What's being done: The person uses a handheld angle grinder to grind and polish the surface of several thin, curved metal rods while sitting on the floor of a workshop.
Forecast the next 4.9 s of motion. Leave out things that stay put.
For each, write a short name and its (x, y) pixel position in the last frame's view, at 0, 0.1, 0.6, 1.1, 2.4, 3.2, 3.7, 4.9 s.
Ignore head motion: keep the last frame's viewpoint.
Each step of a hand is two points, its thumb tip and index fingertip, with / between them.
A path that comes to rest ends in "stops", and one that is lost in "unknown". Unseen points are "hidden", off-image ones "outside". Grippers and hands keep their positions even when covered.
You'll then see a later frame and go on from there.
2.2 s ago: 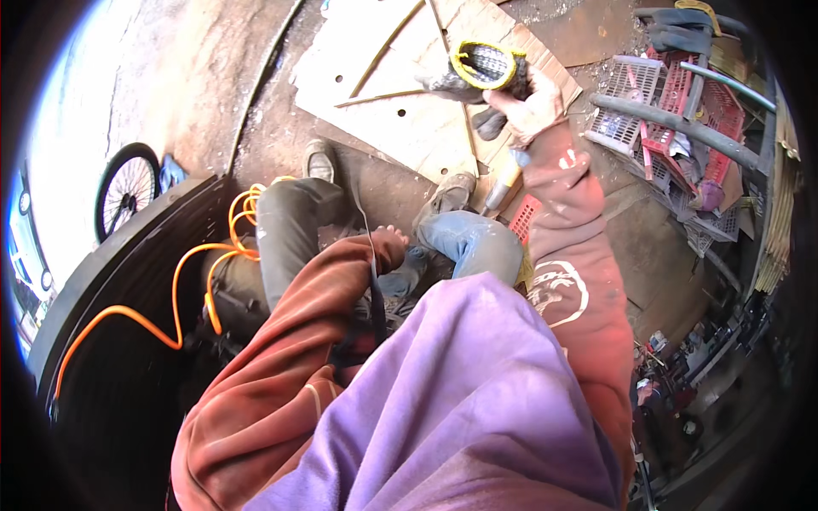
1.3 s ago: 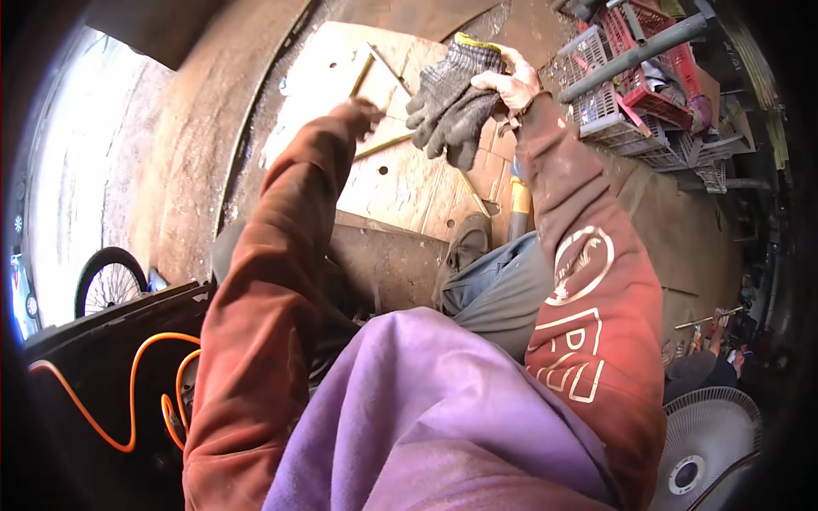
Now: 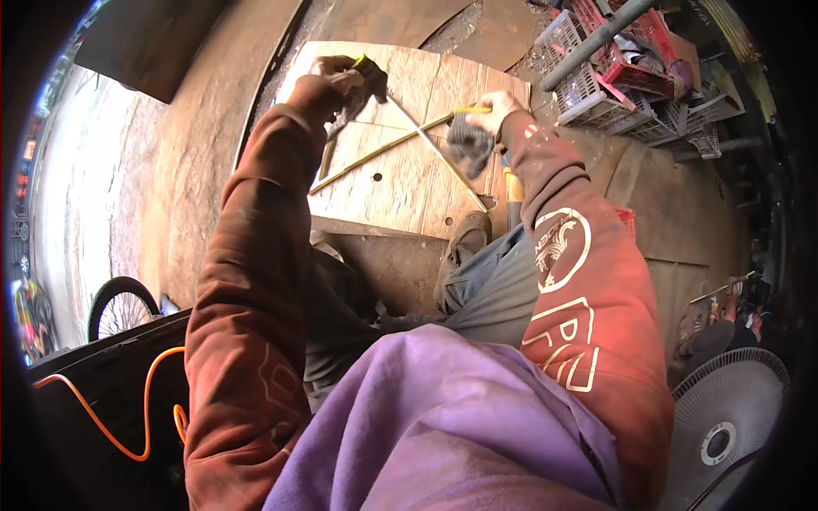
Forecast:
left hand: (360, 76)/(359, 81) (351, 63)/(358, 71) (390, 107)/(398, 109) (375, 80)/(376, 78) (333, 55)/(352, 55) (409, 82)/(395, 100) (427, 102)/(413, 123) (443, 98)/(431, 84)
right hand: (458, 115)/(467, 110) (434, 117)/(451, 120) (413, 120)/(424, 116) (381, 113)/(386, 108) (353, 155)/(363, 150) (432, 98)/(423, 95) (429, 110)/(427, 102) (427, 41)/(402, 43)

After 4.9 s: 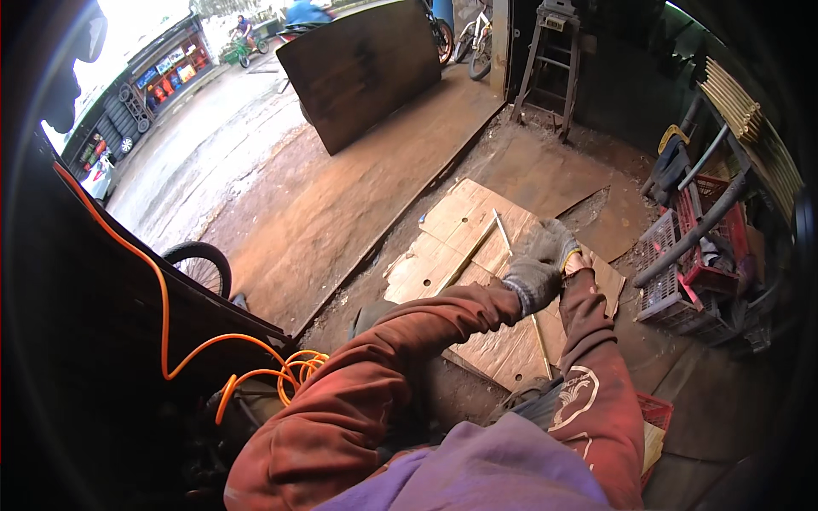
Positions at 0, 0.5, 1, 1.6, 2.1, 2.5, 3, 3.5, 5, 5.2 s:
left hand: (566, 283)/(562, 269) (573, 297)/(562, 287) (543, 270)/(529, 266) (553, 273)/(537, 262) (554, 273)/(544, 267) (551, 282)/(550, 277) (565, 259)/(555, 255) (567, 294)/(549, 288) (581, 363)/(574, 354) (578, 370)/(574, 358)
right hand: (570, 231)/(552, 226) (571, 214)/(541, 220) (541, 258)/(524, 257) (565, 241)/(552, 234) (557, 252)/(548, 240) (560, 287)/(555, 278) (565, 230)/(555, 215) (550, 217)/(544, 223) (621, 235)/(577, 225) (624, 234)/(565, 224)

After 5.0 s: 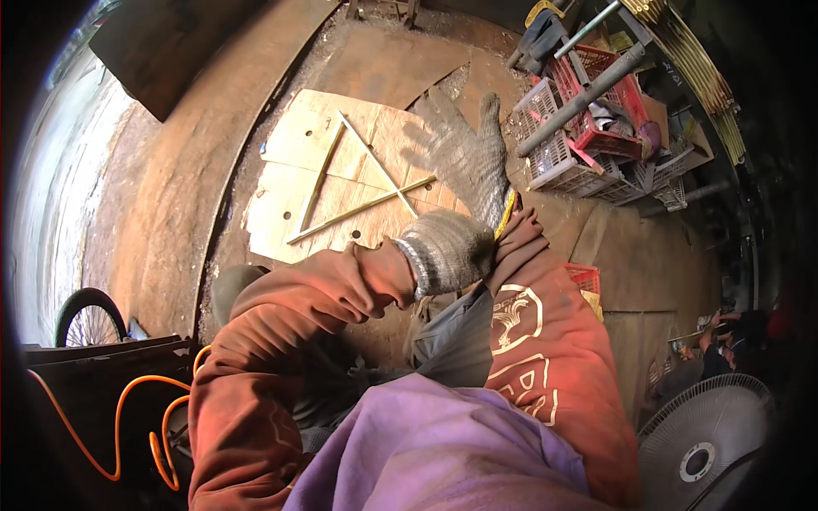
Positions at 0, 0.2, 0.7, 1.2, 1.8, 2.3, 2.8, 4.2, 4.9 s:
bent brass-coloured metal rod frame: (377, 201) (377, 201) (377, 201) (377, 201) (377, 201) (377, 201) (390, 196) (380, 200) (402, 149)
yellow angle grinder: hidden hidden hidden (487, 244) (487, 244) (499, 238) (643, 221) (563, 183) (594, 206)
left hand: (484, 259)/(470, 249) (483, 269)/(473, 254) (476, 261)/(463, 248) (388, 258)/(373, 251) (284, 244)/(265, 243) (288, 233)/(284, 242) (344, 224)/(323, 216) (303, 230)/(286, 225) (357, 141)/(359, 142)
right hand: (494, 99)/(430, 98) (498, 97)/(413, 99) (485, 98)/(392, 126) (609, 116)/(584, 139) (487, 258)/(506, 259) (484, 260)/(494, 257) (642, 223)/(639, 204) (608, 194)/(562, 178) (631, 199)/(582, 162)

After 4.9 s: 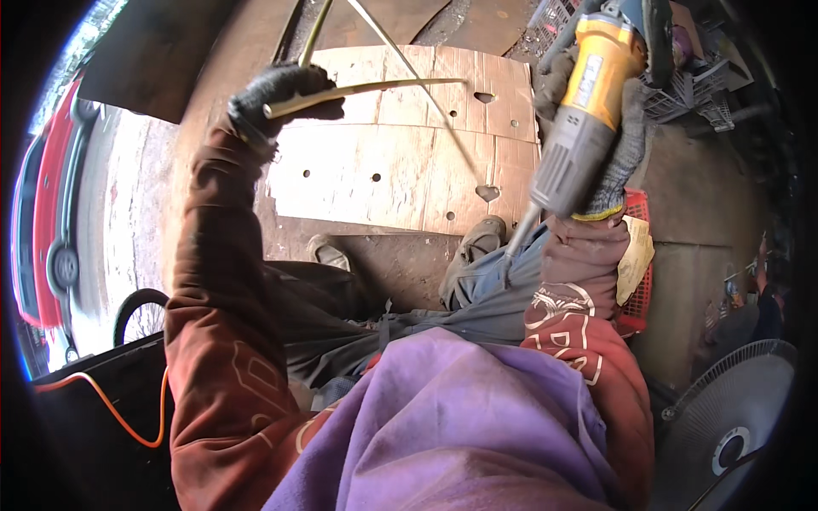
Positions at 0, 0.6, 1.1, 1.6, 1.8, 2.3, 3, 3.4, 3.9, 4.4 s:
bent brass-coloured metal rod frame: (383, 84) (303, 91) (276, 91) (263, 90) (268, 91) (287, 88) (297, 65) stops
yellow angle grinder: (594, 102) (579, 111) (452, 156) (398, 204) (422, 226) (411, 210) (344, 169) (342, 163) (329, 160) (329, 153)
left hand: (326, 89)/(332, 89) (142, 53)/(238, 27) (136, 92)/(203, 54) (135, 124)/(198, 83) (136, 122)/(205, 84) (148, 113)/(211, 84) (131, 142)/(178, 115) (134, 134)/(172, 121) (127, 141)/(175, 110) (124, 152)/(161, 133)
right hand: (648, 94)/(579, 56) (610, 104)/(573, 82) (488, 150)/(460, 136) (432, 235)/(420, 198) (434, 237)/(420, 206) (429, 201)/(423, 179) (333, 205)/(355, 156) (344, 178)/(354, 153) (315, 186)/(347, 147) (308, 176)/(337, 141)

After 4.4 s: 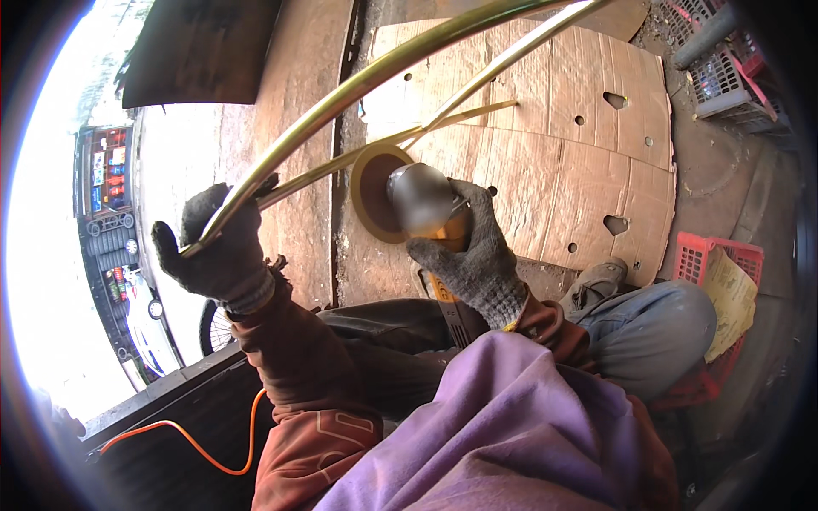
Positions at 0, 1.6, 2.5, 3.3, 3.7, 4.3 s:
yellow angle grinder: (441, 234) (452, 226) (398, 237) (430, 220) (438, 219) (427, 227)
left hand: (166, 234)/(206, 197) (162, 234)/(204, 194) (177, 218)/(216, 167) (169, 224)/(214, 169) (169, 228)/(215, 173) (174, 225)/(209, 194)
right hand: (412, 250)/(449, 187) (431, 229)/(467, 185) (374, 261)/(412, 194) (407, 233)/(445, 185) (417, 226)/(454, 183) (406, 244)/(441, 192)

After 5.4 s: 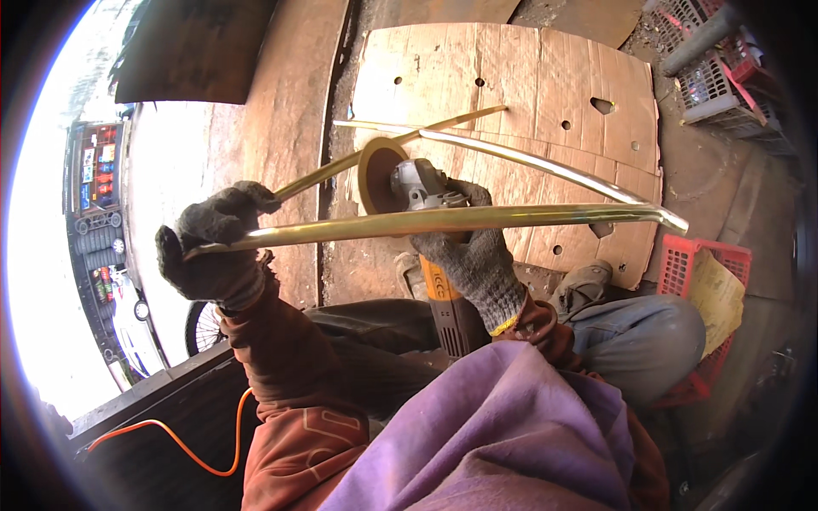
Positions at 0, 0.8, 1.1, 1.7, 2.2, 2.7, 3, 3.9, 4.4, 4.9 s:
bent brass-coloured metal rod frame: (396, 224) (404, 225) (403, 215) (375, 142) (380, 140) (372, 142) (374, 143) (364, 144) (369, 143) (380, 139)
yellow angle grinder: (436, 243) (445, 237) (443, 235) (394, 236) (413, 223) (413, 224) (424, 217) (375, 244) (403, 226) (417, 218)
left hand: (161, 241)/(223, 230) (162, 242)/(225, 238) (160, 237)/(220, 229) (166, 215)/(192, 229) (168, 212)/(194, 206) (173, 214)/(207, 173) (173, 213)/(207, 177) (176, 210)/(205, 169) stops
right hand: (413, 239)/(446, 189) (423, 224)/(455, 189) (420, 226)/(446, 187) (369, 259)/(407, 191) (387, 235)/(417, 188) (391, 230)/(427, 186) (402, 221)/(438, 183) (356, 268)/(386, 202) (378, 240)/(413, 188) (393, 226)/(427, 184)

